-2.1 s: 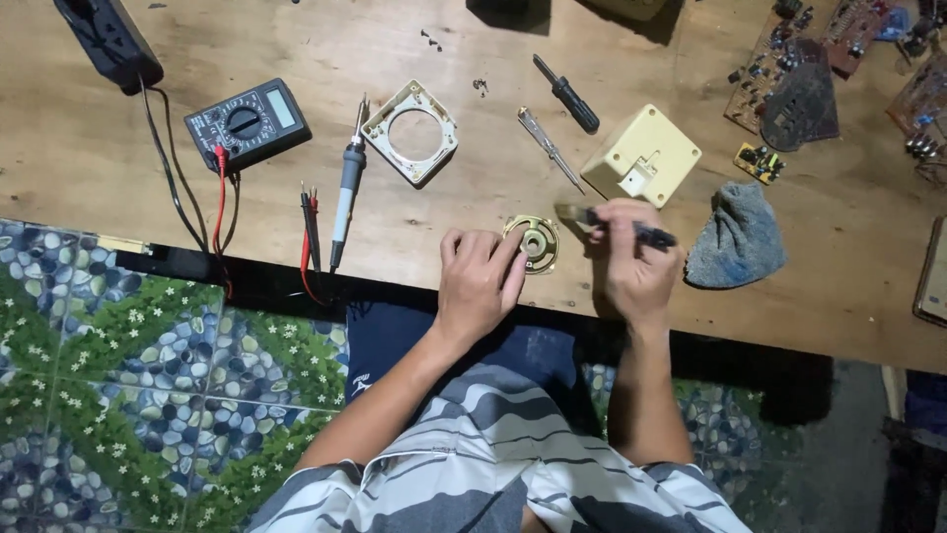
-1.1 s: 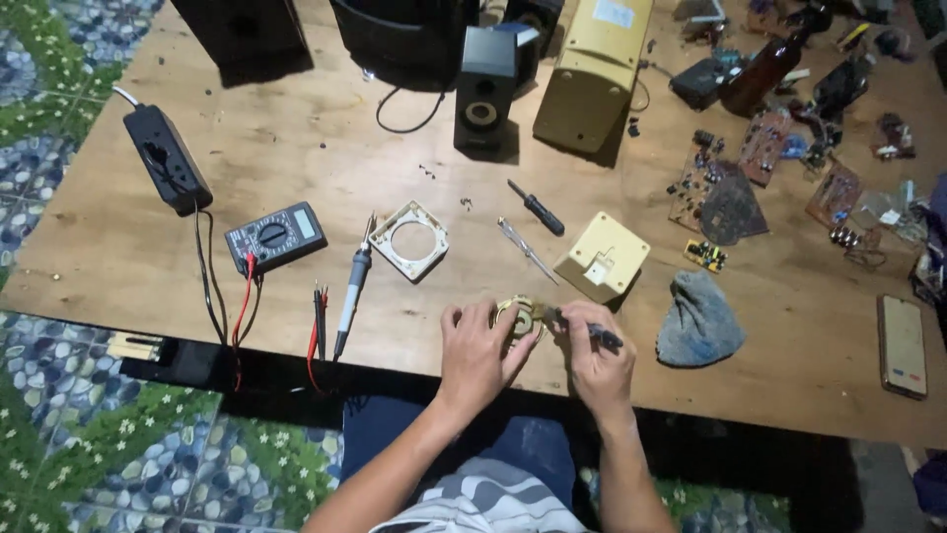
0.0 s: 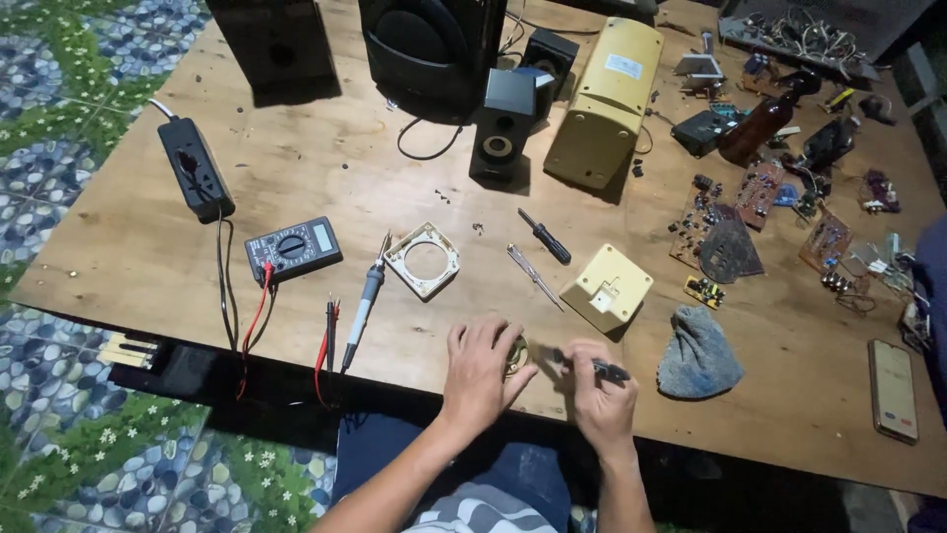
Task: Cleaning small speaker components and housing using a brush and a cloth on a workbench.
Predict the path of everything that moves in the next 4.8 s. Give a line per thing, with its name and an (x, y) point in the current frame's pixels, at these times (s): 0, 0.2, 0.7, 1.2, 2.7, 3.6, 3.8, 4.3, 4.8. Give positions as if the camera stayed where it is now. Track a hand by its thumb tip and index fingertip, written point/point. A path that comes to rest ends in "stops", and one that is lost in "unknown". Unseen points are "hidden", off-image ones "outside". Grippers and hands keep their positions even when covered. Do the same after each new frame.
small paintbrush: (586, 366) (574, 361) (569, 402) (565, 376) (570, 385) (569, 380) stops
small brass-colored speaker driver: (507, 354) (509, 358) (504, 362) (508, 371) (511, 357) (512, 342) (504, 332) (496, 338) (496, 342)
left hand: (534, 369)/(518, 325) (545, 376)/(512, 320) (518, 393)/(506, 332) (494, 393)/(499, 349) (512, 358)/(508, 345) (510, 347)/(501, 332) (513, 351)/(494, 336) (513, 362)/(484, 335) (495, 362)/(499, 341)
right hand: (576, 356)/(564, 355) (566, 358)/(559, 349) (564, 397)/(553, 397) (555, 376)/(548, 373) (577, 377)/(562, 384) (567, 379)/(562, 380) (558, 367)/(554, 367) (550, 365)/(545, 366) (556, 368)/(551, 373)

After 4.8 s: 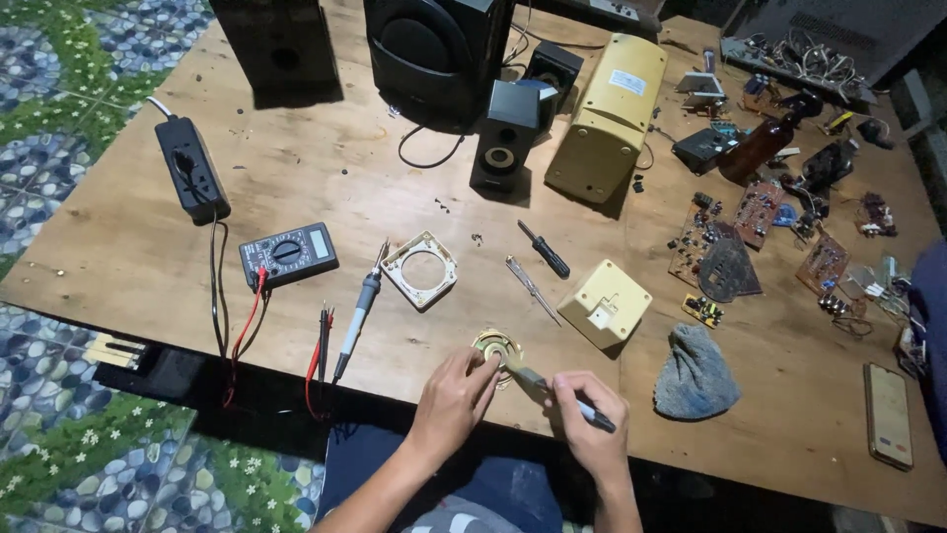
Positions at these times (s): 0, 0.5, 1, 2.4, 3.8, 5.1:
small brass-colored speaker driver: (496, 357) (482, 355) (475, 364) (469, 366) (475, 363) (480, 361)
left hand: (494, 376)/(498, 356) (493, 370)/(491, 350) (489, 378)/(495, 344) (487, 382)/(493, 346) (489, 380)/(495, 344) (496, 372)/(492, 338)
right hand: (555, 385)/(550, 390) (571, 374)/(554, 391) (567, 372)/(561, 376) (550, 400)/(549, 411) (548, 407)/(541, 410) (560, 393)/(551, 396)

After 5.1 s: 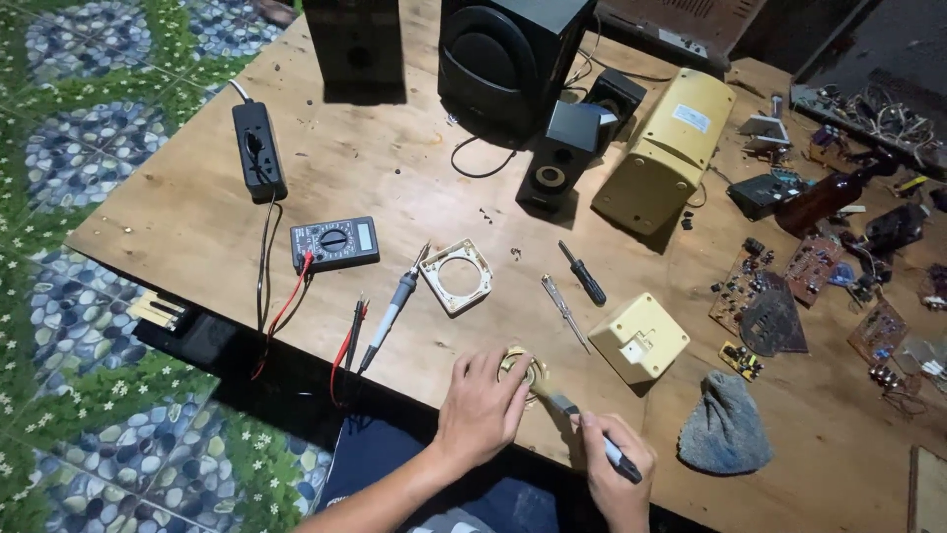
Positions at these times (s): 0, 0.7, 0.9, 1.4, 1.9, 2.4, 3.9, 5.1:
small paintbrush: (586, 425) (590, 443) (599, 434) (603, 421) (662, 408) (686, 349) (685, 357) (685, 357)
small brass-colored speaker driver: (519, 375) (531, 382) (531, 382) (529, 385) (540, 383) (538, 370) stops
small cream speaker housing: (639, 339) (639, 339) (639, 339) (639, 339) (639, 339) (639, 339) (586, 398) (548, 412)
left hand: (526, 389)/(527, 354) (523, 387)/(526, 354) (522, 387)/(525, 355) (519, 393)/(522, 357) (520, 404)/(528, 387) (528, 408)/(539, 403) (533, 413)/(555, 385) (538, 383)/(524, 431)
right hand: (586, 421)/(575, 423) (591, 428)/(577, 441) (601, 422)/(590, 422) (595, 422)/(588, 410) (660, 419)/(651, 406) (620, 372)/(675, 346) (574, 451)/(633, 388) (717, 455)/(753, 415)

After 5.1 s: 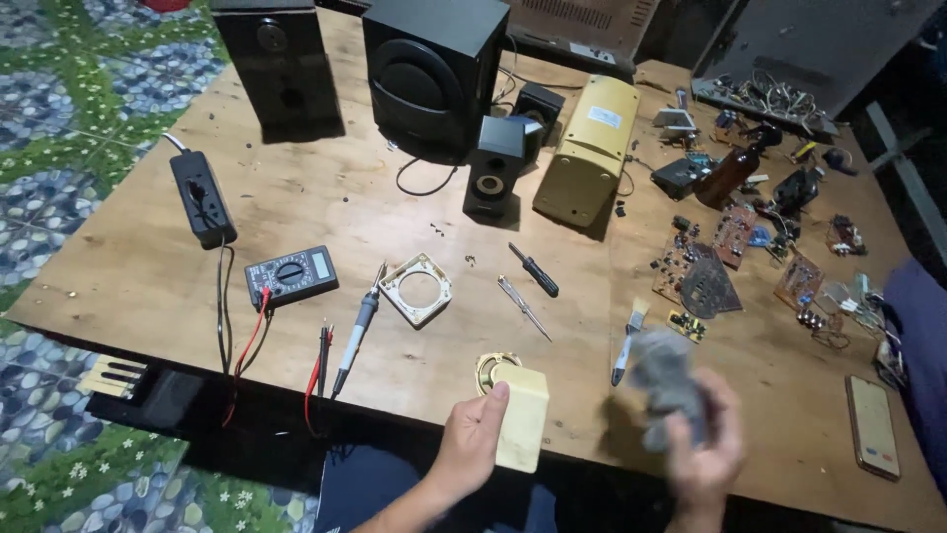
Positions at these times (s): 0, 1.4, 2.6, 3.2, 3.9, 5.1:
small cream speaker housing: (518, 417) (531, 452) (563, 417) (510, 324) (491, 271) (498, 283)
gray-blue cloth: (666, 385) (534, 391) (546, 394) (514, 291) (490, 239) (499, 259)
left hand: (503, 391)/(498, 441) (523, 421)/(517, 453) (542, 396)/(544, 413) (497, 302)/(492, 296) (467, 255)/(485, 284) (481, 280)/(480, 291)
right hand: (677, 424)/(700, 379) (538, 422)/(528, 394) (537, 445)/(536, 410) (516, 314)/(507, 299) (496, 246)/(485, 242) (491, 278)/(487, 257)

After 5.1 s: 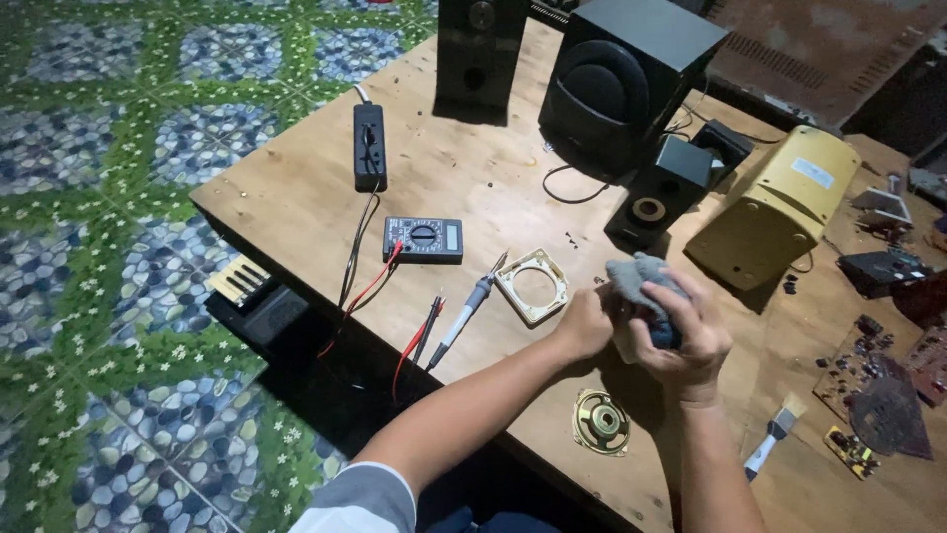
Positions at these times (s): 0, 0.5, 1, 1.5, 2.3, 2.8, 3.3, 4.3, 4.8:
small cream speaker housing: (629, 318) (627, 324) (620, 325) (626, 325) (631, 334) (622, 329) (618, 324) (612, 341) (620, 340)
gray-blue cloth: (648, 293) (659, 275) (654, 285) (656, 287) (676, 307) (637, 295) (645, 299) (632, 312) (645, 318)
left hand: (614, 309)/(606, 321) (601, 271)/(622, 314) (583, 266)/(604, 312) (582, 271)/(608, 313) (605, 279)/(617, 313) (617, 302)/(607, 331) stops
right hand: (636, 309)/(644, 286) (658, 287)/(662, 265) (661, 293)/(655, 279) (663, 295)/(661, 286) (662, 309)/(680, 293) (627, 304)/(639, 280) (632, 309)/(641, 302) (614, 329)/(650, 332) (634, 312)/(661, 304)

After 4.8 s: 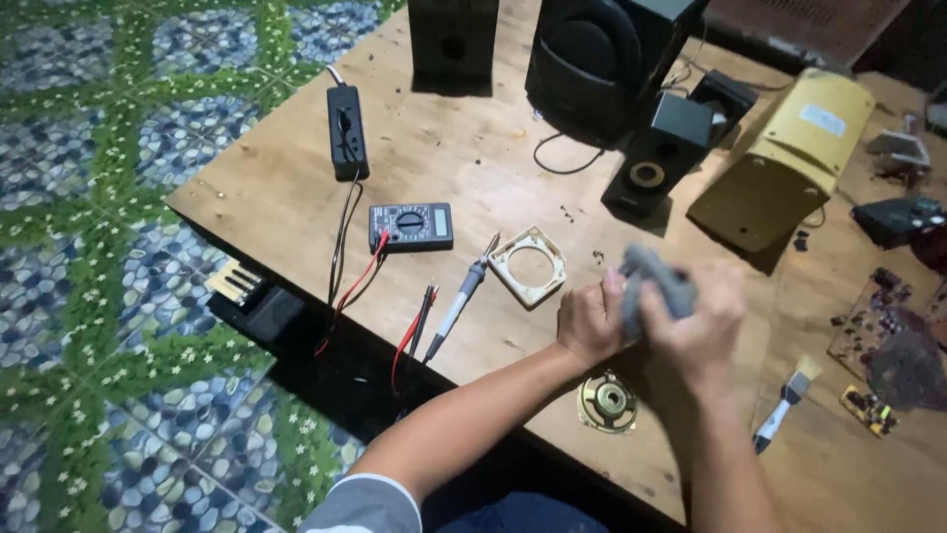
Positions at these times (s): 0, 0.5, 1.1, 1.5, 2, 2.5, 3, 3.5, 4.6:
small cream speaker housing: (627, 314) (642, 299) (646, 311) (632, 322) (638, 318) (652, 320) (647, 322) (638, 332) (632, 330)
gray-blue cloth: (653, 290) (687, 267) (698, 275) (664, 300) (655, 288) (681, 274) (683, 277) (651, 297) (647, 302)
left hand: (616, 273)/(616, 307) (610, 271)/(613, 308) (619, 283)/(625, 316) (641, 299)/(646, 310) (631, 284)/(632, 320) (624, 285)/(622, 323) (620, 287)/(629, 306) (622, 288)/(618, 317) (638, 314)/(640, 312)
right hand: (641, 285)/(670, 273) (667, 269)/(694, 267) (698, 261)/(701, 291) (651, 308)/(666, 305) (652, 291)/(669, 282) (686, 284)/(696, 262) (672, 293)/(694, 261) (646, 322)/(653, 305) (629, 310)/(653, 295)

